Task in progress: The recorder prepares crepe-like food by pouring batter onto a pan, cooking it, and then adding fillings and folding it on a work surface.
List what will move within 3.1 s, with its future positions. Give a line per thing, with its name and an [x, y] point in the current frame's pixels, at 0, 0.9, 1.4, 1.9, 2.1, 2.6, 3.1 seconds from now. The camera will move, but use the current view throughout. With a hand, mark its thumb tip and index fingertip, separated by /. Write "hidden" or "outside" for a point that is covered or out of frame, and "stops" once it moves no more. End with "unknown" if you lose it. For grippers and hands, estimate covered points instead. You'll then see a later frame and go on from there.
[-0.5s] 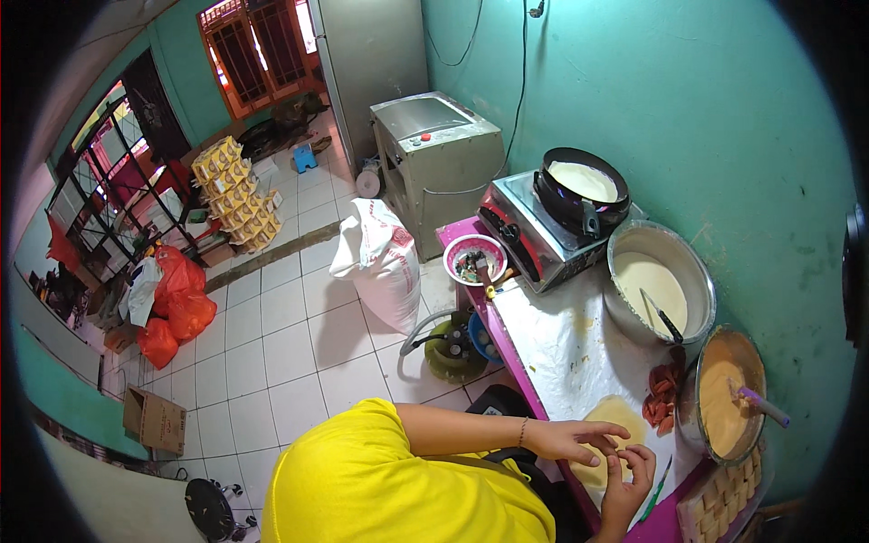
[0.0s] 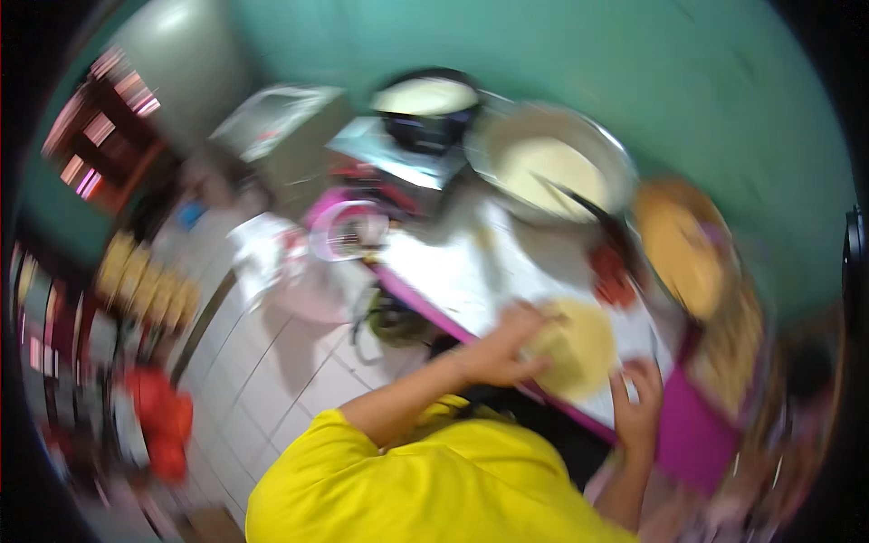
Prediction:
small boiled egg slice: hidden [618, 379] [621, 376] [552, 372] [555, 370] [555, 370] hidden
left hand: [543, 363]/[561, 319] [524, 348]/[535, 328] [525, 347]/[534, 329] [528, 349]/[538, 332] [523, 351]/[534, 332] [557, 311]/[568, 296] [678, 371]/[685, 363]
right hand: [616, 378]/[623, 373] [622, 394]/[626, 391] [623, 384]/[627, 379] [558, 375]/[561, 372] [577, 371]/[580, 369] [666, 409]/[670, 408] [659, 408]/[668, 413]

